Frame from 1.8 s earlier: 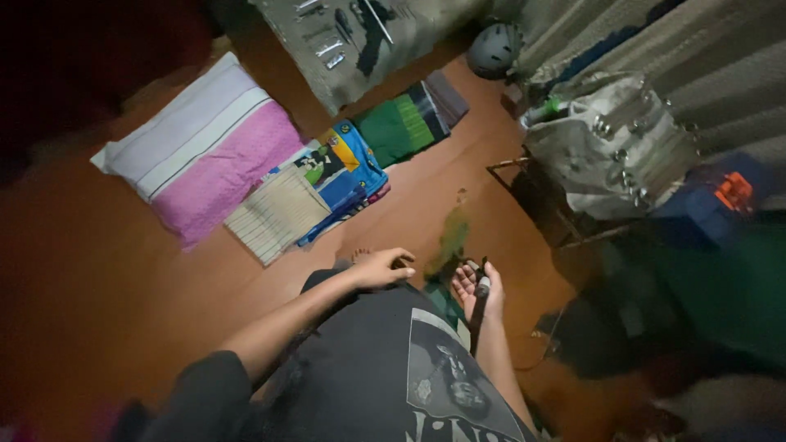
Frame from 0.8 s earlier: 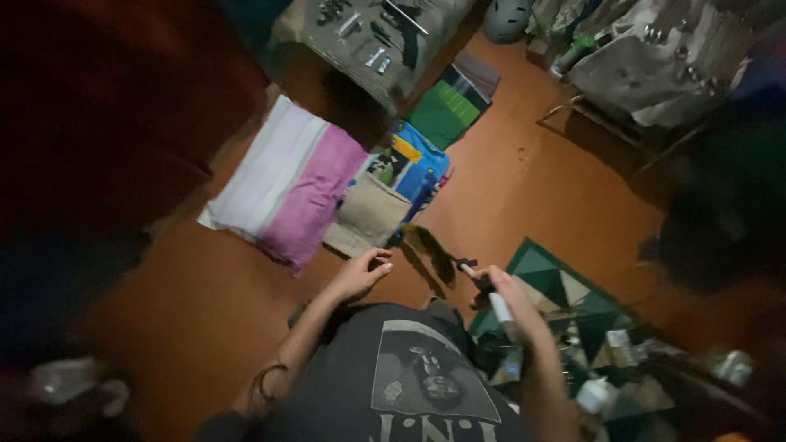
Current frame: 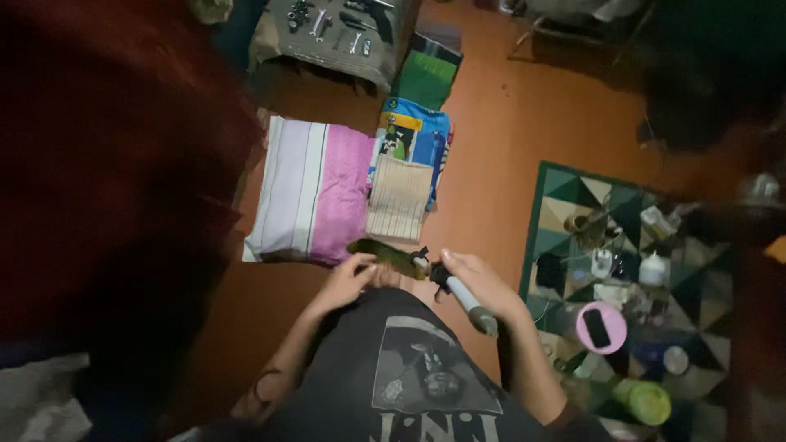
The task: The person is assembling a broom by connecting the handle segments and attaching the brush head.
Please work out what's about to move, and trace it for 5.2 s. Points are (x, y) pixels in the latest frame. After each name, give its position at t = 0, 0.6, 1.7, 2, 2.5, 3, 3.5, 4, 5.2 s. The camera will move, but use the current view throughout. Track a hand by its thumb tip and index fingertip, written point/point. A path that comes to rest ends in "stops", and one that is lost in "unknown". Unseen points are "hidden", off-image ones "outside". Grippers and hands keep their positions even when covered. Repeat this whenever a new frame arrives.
broom with telescopic handle and yellow-green head: (424, 262) (353, 368) (299, 441) (321, 419) (320, 430) (330, 422) (406, 363) (475, 325) (592, 232)
left hand: (373, 269)/(373, 258) (315, 361)/(321, 346) (219, 387)/(231, 372) (211, 419)/(224, 403) (208, 432)/(222, 411) (253, 418)/(266, 397) (327, 392)/(334, 374) (407, 333)/(411, 318) (534, 254)/(534, 245)
right hand: (446, 252)/(437, 280) (346, 387)/(352, 392) outside outside outside outside (356, 432)/(373, 417) (441, 392)/(449, 376) (575, 289)/(568, 289)

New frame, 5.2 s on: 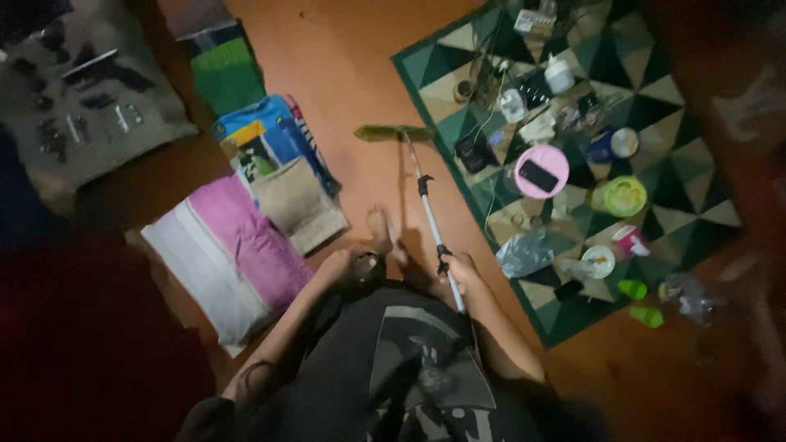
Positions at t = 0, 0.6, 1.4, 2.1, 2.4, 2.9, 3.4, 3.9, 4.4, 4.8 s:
broom with telescopic handle and yellow-green head: (424, 189) (432, 118) outside (370, 4) (349, 45) (366, 106) (363, 155) (373, 74) outside outside
left hand: (370, 268)/(368, 256) (383, 167)/(377, 156) (381, 129)/(369, 122) (432, 76)/(402, 68) (418, 99)/(397, 82) (391, 159)/(394, 159) (395, 185)/(388, 178) (404, 82)/(393, 73) outside outside
right hand: (441, 257)/(436, 260) (460, 172)/(458, 177) (403, 41)/(401, 50) (394, 55)/(390, 52) (377, 81)/(370, 81) (390, 136)/(363, 124) (382, 173)/(369, 165) (381, 81)/(374, 73) outside outside

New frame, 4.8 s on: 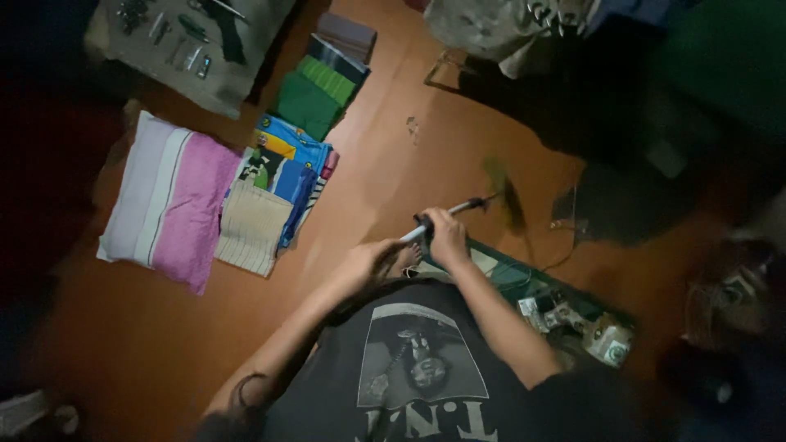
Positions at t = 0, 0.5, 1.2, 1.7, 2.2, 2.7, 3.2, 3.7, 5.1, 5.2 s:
broom with telescopic handle and yellow-green head: (469, 205) (466, 216) (399, 227) (301, 243) (326, 188) (360, 131) (336, 187) (351, 147) (316, 191) (315, 184)
left hand: (393, 263)/(404, 244) (381, 262)/(381, 248) (326, 294)/(325, 284) (270, 318)/(270, 286) (280, 255)/(278, 235) (329, 190)/(327, 179) (292, 268)/(291, 246) (323, 206)/(325, 204) (270, 258)/(277, 240) (274, 244)/(280, 230)
right hand: (432, 225)/(426, 215) (426, 243)/(419, 228) (373, 260)/(369, 245) (292, 297)/(277, 274) (352, 277)/(361, 262) (378, 252)/(383, 240) (374, 229)/(379, 215) (394, 245)/(400, 233) (358, 257)/(367, 247) (351, 262)/(359, 251)

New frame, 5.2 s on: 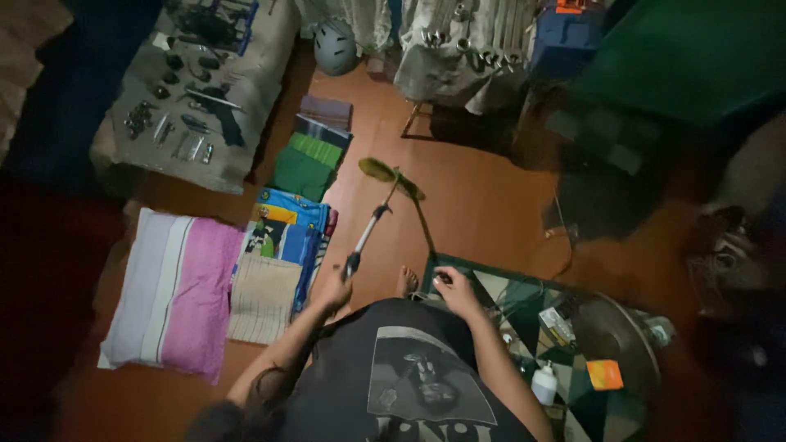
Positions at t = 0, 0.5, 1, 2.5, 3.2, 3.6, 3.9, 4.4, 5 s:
broom with telescopic handle and yellow-green head: (378, 214) (390, 261) (410, 264) (429, 256) (425, 256) (427, 261) (414, 282) (411, 275) (380, 281)
left hand: (349, 278)/(350, 263) (385, 334)/(386, 317) (390, 373)/(395, 348) (368, 376)/(364, 361) (370, 382)/(366, 367) (370, 377)/(366, 364) (375, 371)/(372, 358) (384, 357)/(384, 353) (350, 344)/(343, 344)
right hand: (433, 279)/(435, 268) (390, 329)/(384, 331) (406, 317)/(405, 303) (439, 312)/(448, 298) (435, 311)/(444, 297) (441, 312)/(449, 299) (432, 327)/(435, 312) (417, 329)/(416, 319) (432, 334)/(430, 329)

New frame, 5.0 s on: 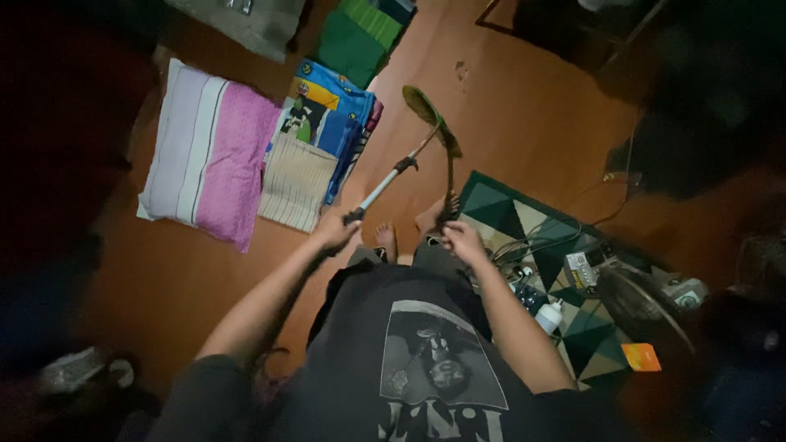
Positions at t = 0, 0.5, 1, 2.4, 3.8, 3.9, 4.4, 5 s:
broom with telescopic handle and yellow-green head: (403, 166) (437, 95) (509, 67) (661, 92) (530, 144) (515, 153) (452, 236) (450, 191)
left hand: (362, 223)/(354, 223) (369, 131)/(353, 124) (437, 70)/(421, 65) (600, 108)/(594, 103) (549, 228)/(528, 203) (543, 243)/(524, 220) (519, 282)/(511, 292) (498, 210)/(491, 223)
right hand: (446, 229)/(445, 226) (529, 231)/(531, 229) (562, 193)/(566, 190) (655, 189)/(654, 195) (516, 177)/(501, 173) (506, 185)/(490, 181) (468, 248)/(453, 251) (465, 190)/(452, 194)

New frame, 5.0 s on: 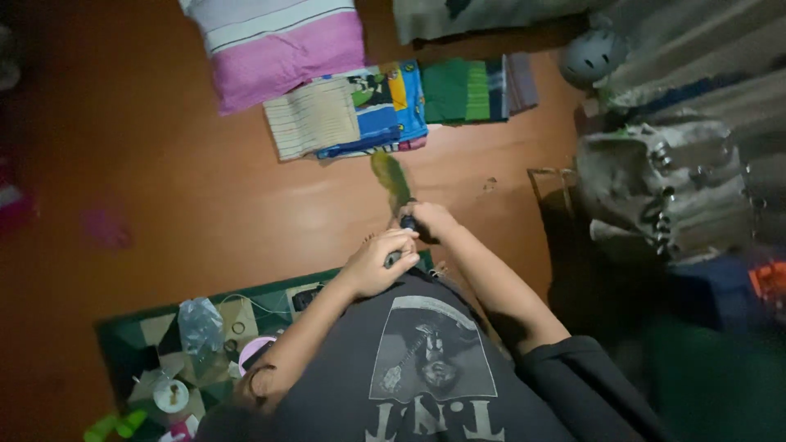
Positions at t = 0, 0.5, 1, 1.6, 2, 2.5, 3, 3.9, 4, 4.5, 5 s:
broom with telescopic handle and yellow-green head: (405, 210) (506, 238) (550, 311) (550, 341) (547, 325) (390, 263) (327, 242) (544, 324) (545, 345) (519, 340) (491, 292)
left hand: (414, 258)/(398, 260) (505, 282)/(512, 274) (533, 323)/(546, 317) (512, 317)/(519, 317) (479, 294)/(485, 293) (337, 293)/(354, 290) (329, 275)/(333, 272) (510, 306)/(515, 312) (508, 314)/(517, 315) (496, 300)/(501, 306) (455, 247)/(464, 252)
right hand: (414, 229)/(403, 219) (499, 249)/(496, 245) (531, 309)/(528, 312) (526, 332)/(530, 322) (503, 304)/(504, 293) (372, 275)/(366, 255) (343, 237)/(336, 238) (514, 307)/(513, 307) (519, 320)/(517, 319) (503, 322)/(508, 314) (464, 274)/(470, 260)

